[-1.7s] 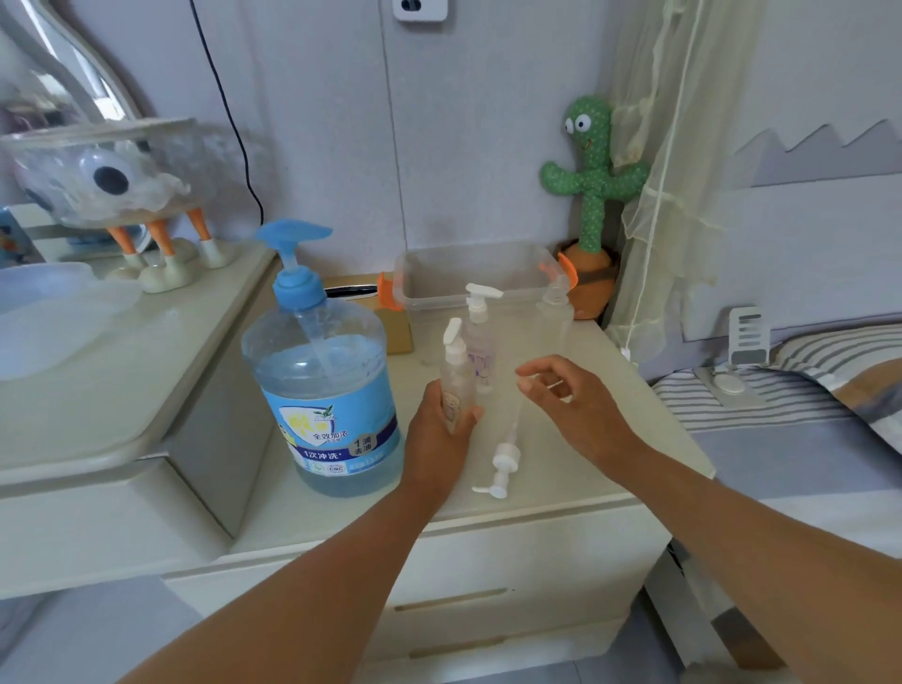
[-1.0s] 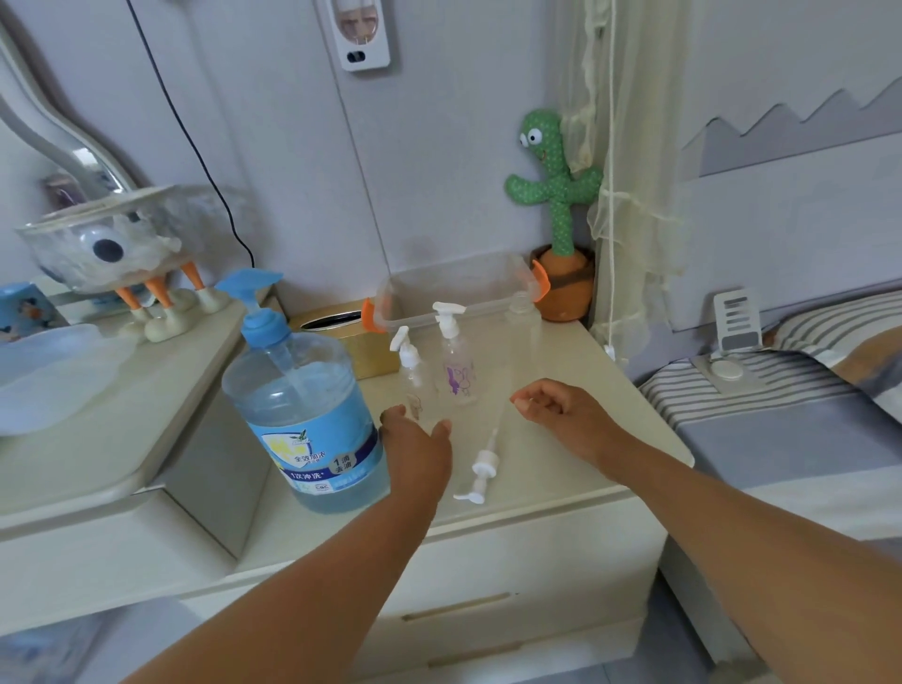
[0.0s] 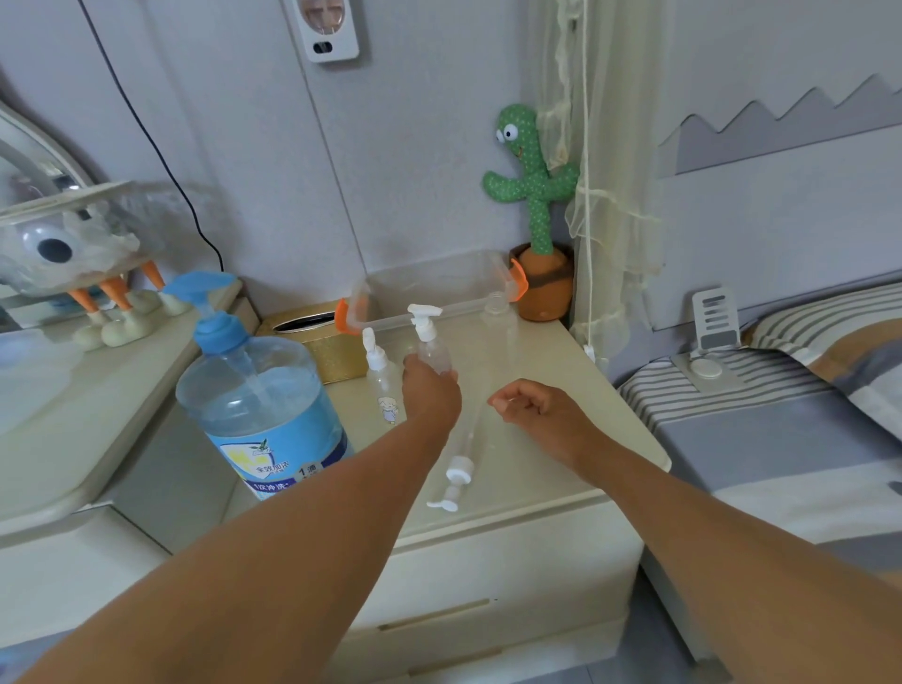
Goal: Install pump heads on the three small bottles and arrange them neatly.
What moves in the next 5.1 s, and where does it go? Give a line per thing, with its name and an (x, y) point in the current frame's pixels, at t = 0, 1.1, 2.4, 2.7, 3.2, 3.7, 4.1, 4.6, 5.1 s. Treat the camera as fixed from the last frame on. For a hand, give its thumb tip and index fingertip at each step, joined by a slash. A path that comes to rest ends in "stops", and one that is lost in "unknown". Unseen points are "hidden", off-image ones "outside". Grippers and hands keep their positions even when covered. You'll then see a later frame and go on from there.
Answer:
clear pump bottle with purple print: (435, 360) (444, 408) stops
left hand: (445, 371)/(427, 366) (460, 429)/(449, 416) (455, 427)/(443, 415) (456, 429)/(443, 417) (454, 428)/(441, 416) (451, 422)/(440, 413) (452, 423)/(438, 413) (450, 423)/(437, 416) (445, 422)/(436, 405)
right hand: (496, 402)/(492, 406) (415, 386)/(417, 369) (409, 389)/(430, 368) (412, 393)/(420, 377) (405, 398)/(419, 371) (417, 394)/(407, 373) (413, 392)/(414, 371) (407, 397)/(416, 379) (413, 387)/(405, 371)

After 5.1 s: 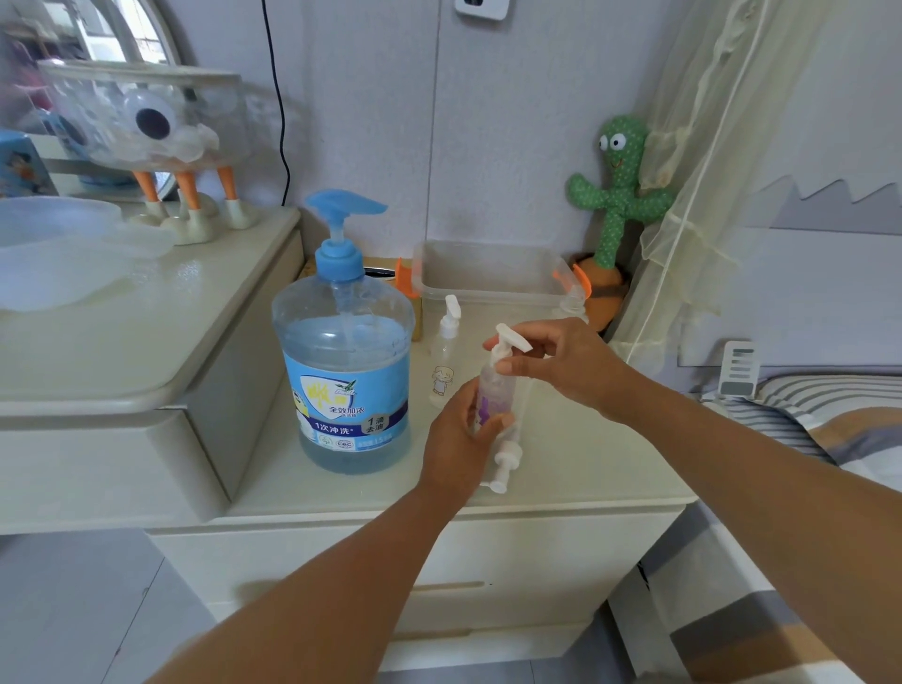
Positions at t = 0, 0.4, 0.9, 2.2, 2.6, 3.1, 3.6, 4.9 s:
clear pump bottle with purple print: (495, 392) (496, 390) (494, 392) (500, 360) stops
taller plain clear bottle: (571, 312) (571, 312) (571, 312) (571, 312) (571, 312) (571, 312) (571, 312) (593, 350)
white pump head with tube: (507, 460) (507, 460) (507, 460) (507, 460) (507, 461) (535, 399) (675, 221) (653, 230)
left hand: (504, 405)/(494, 387) (505, 408)/(495, 403) (499, 411)/(490, 413) (481, 388)/(469, 382) (474, 409)/(478, 397) (483, 408)/(486, 400) (560, 394)/(545, 370) (577, 356)/(563, 347)
right hand: (498, 365)/(489, 347) (497, 361)/(490, 352) (492, 354)/(507, 363) (532, 458)/(508, 435) (520, 456)/(488, 450) (537, 413)/(527, 388) (662, 247)/(669, 212) (645, 248)/(648, 216)

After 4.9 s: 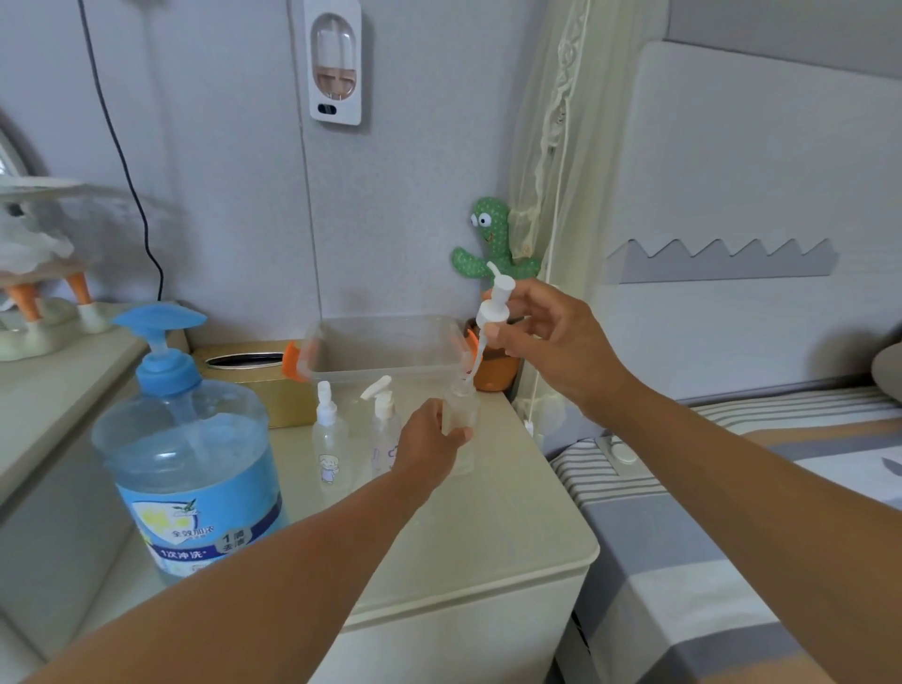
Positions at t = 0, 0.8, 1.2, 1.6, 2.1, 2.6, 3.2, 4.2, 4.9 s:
taller plain clear bottle: (459, 426) (460, 478) (461, 482) (462, 483) (462, 482) (462, 483) (469, 473) stops
white pump head with tube: (495, 307) (469, 401) (469, 409) (469, 413) (472, 411) (471, 410) (478, 401) (476, 398) (485, 397)
left hand: (467, 424)/(455, 417) (474, 478)/(464, 467) (471, 483)/(462, 472) (471, 485)/(462, 472) (469, 488)/(462, 473) (472, 490)/(462, 479) (476, 490)/(478, 466) (485, 480)/(454, 466) (494, 459)/(483, 424)
right hand: (488, 326)/(488, 295) (463, 418)/(451, 397) (448, 437)/(475, 417) (460, 429)/(457, 407) (456, 431)/(462, 410) (439, 440)/(460, 419) (451, 412)/(497, 419) (446, 423)/(479, 419) (462, 404)/(501, 420)

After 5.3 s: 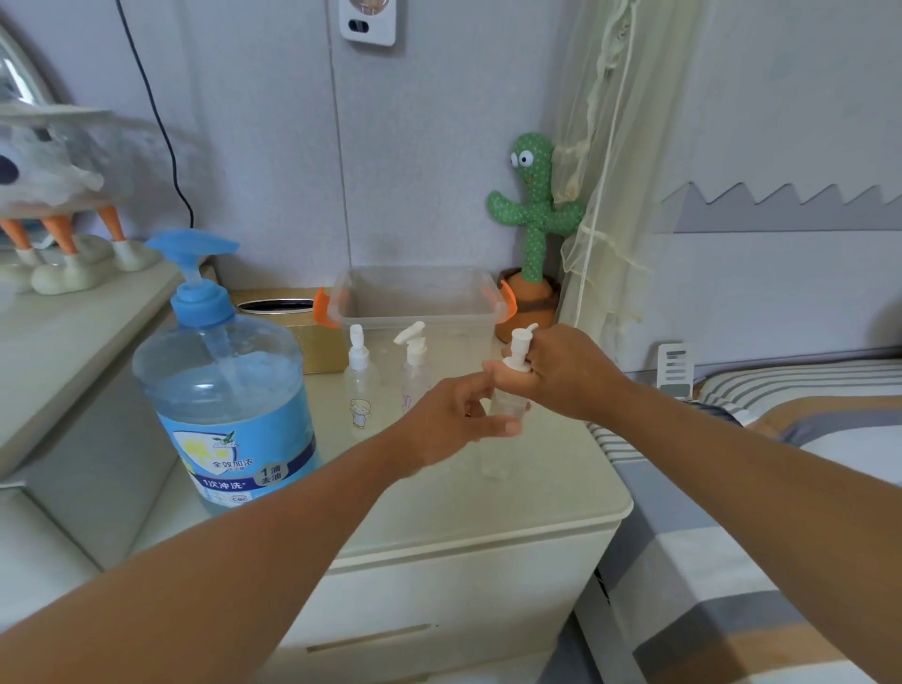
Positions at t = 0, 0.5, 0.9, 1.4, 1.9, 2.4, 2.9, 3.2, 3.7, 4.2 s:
clear pump bottle with purple print: (416, 382) (416, 382) (416, 382) (416, 382) (416, 382) (416, 382) (416, 382) (416, 382) (415, 375) (423, 354)
taller plain clear bottle: (505, 422) (507, 425) (496, 422) (502, 428) (501, 424) (498, 418) (496, 408) (494, 412) (497, 407) (509, 389)
white pump head with tube: (519, 351) (519, 354) (507, 353) (514, 359) (513, 353) (506, 347) (503, 336) (499, 341) (502, 341) (518, 329)
left hand: (523, 423)/(528, 388) (518, 442)/(523, 391) (536, 431)/(490, 390) (516, 435)/(523, 397) (524, 429)/(512, 394) (516, 427)/(494, 387) (468, 407)/(460, 364) (442, 335)/(442, 313) (423, 320)/(409, 316) (419, 294)/(423, 305)
right hand: (486, 363)/(536, 379) (486, 368)/(538, 379) (478, 365)/(527, 379) (477, 383)/(538, 382) (494, 358)/(532, 376) (469, 364)/(521, 377) (488, 352)/(503, 325) (481, 332)/(490, 311) (494, 322)/(497, 320) (509, 307)/(511, 310)

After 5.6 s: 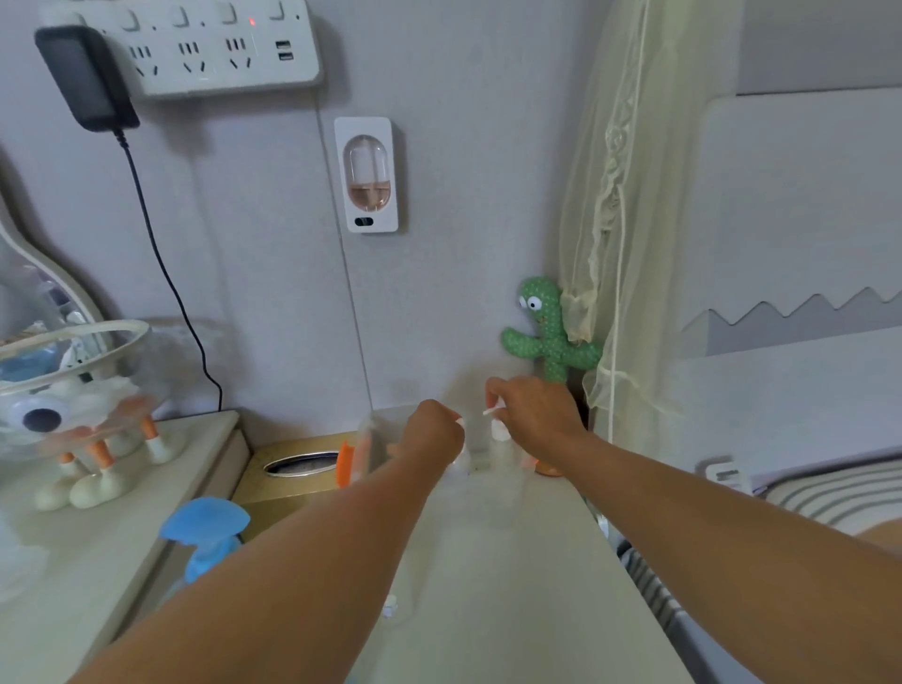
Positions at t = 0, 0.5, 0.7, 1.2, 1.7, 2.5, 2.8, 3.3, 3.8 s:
small clear pump bottle with cartoon sticker: (393, 595) (393, 595) (393, 595) (393, 595) (387, 587) (415, 565) (413, 471) (412, 446) (415, 478)
clear pump bottle with purple print: (458, 463) (451, 475) (449, 478) (452, 485) stops
left hand: (450, 429)/(454, 419) (440, 443)/(435, 432) (437, 443)/(440, 433) (430, 463)/(409, 444) (377, 509)/(378, 500) (411, 492)/(415, 508) (402, 390)/(404, 402) (393, 380)/(400, 389) (402, 437)/(407, 434)
right hand: (500, 398)/(494, 397) (504, 417)/(489, 394) (504, 432)/(494, 391) (496, 492)/(488, 439) (497, 579)/(487, 529) (497, 590)/(489, 520) (500, 557)/(496, 489) (493, 530)/(496, 479) (490, 508)/(485, 475)

